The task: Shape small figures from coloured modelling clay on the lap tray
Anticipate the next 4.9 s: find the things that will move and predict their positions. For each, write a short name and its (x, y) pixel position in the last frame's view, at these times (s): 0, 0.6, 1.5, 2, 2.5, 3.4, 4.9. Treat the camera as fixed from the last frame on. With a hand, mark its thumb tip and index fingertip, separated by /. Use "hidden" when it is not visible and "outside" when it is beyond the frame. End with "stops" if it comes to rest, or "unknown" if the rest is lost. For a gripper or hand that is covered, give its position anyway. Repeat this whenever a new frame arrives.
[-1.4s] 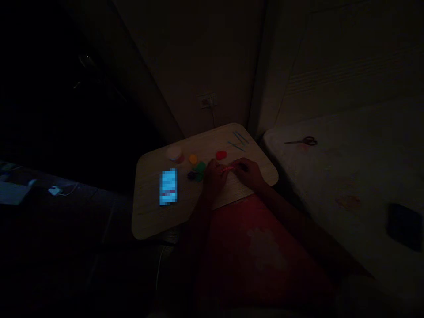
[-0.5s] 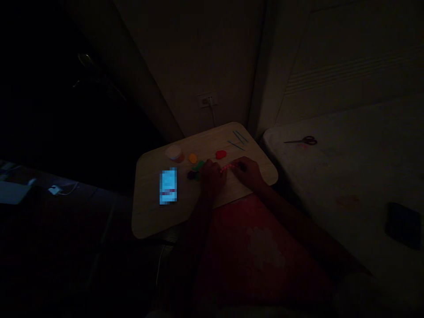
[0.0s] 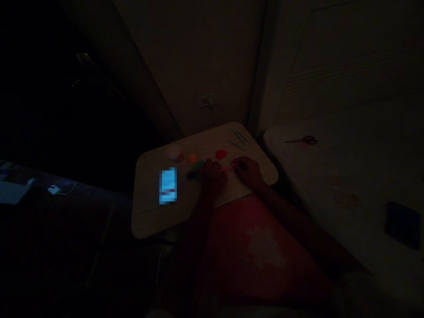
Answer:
left hand: (224, 171)/(221, 169) (229, 169)/(228, 168) (229, 168)/(229, 168) (228, 169)/(230, 166) (220, 169)/(226, 163) (231, 175)/(232, 180) (228, 173)/(233, 174)
right hand: (235, 166)/(232, 165) (234, 167)/(232, 166) (232, 169)/(231, 168) (235, 167)/(232, 166) (234, 168)/(231, 164) (228, 179)/(225, 177) (237, 166)/(242, 171)

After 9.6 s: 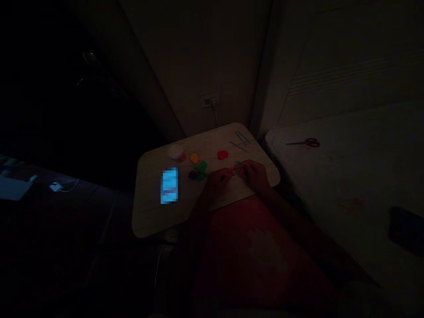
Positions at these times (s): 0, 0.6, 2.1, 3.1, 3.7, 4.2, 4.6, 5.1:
right hand: (243, 163)/(240, 170) (240, 165)/(238, 167) (245, 160)/(241, 161) (240, 166)/(238, 167) (240, 166)/(237, 162) (241, 166)/(239, 166) (241, 168)/(245, 170) (241, 165)/(241, 169)

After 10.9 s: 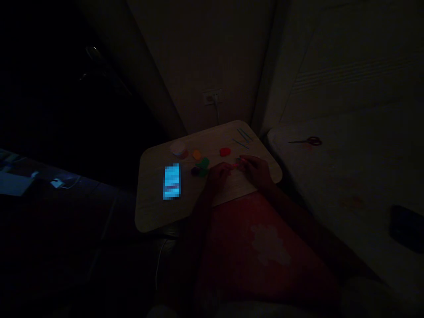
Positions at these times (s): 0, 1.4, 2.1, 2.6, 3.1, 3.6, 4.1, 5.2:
right hand: (243, 160)/(240, 158) (244, 160)/(241, 160) (243, 163)/(245, 168) (242, 162)/(240, 160) (244, 160)/(242, 164) (244, 160)/(241, 161) (243, 162)/(242, 164) (246, 161)/(240, 158)

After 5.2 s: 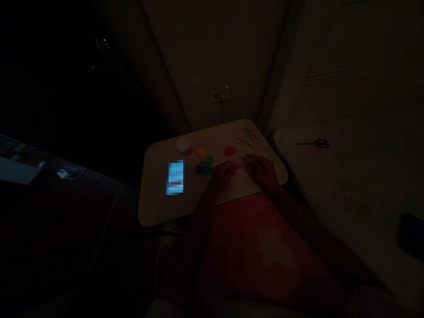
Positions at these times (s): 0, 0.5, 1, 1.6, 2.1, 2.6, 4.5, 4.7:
left hand: (234, 169)/(238, 170) (233, 168)/(238, 170) (233, 168)/(238, 169) (233, 169)/(238, 169) (234, 168)/(238, 169) (233, 168)/(237, 170) (242, 165)/(240, 159) (239, 163)/(238, 163)
right hand: (251, 160)/(245, 157) (249, 161)/(248, 167) (249, 161)/(243, 158) (246, 163)/(245, 165) (252, 158)/(253, 168) (249, 160)/(246, 158) (251, 159)/(249, 159) (249, 162)/(250, 162)

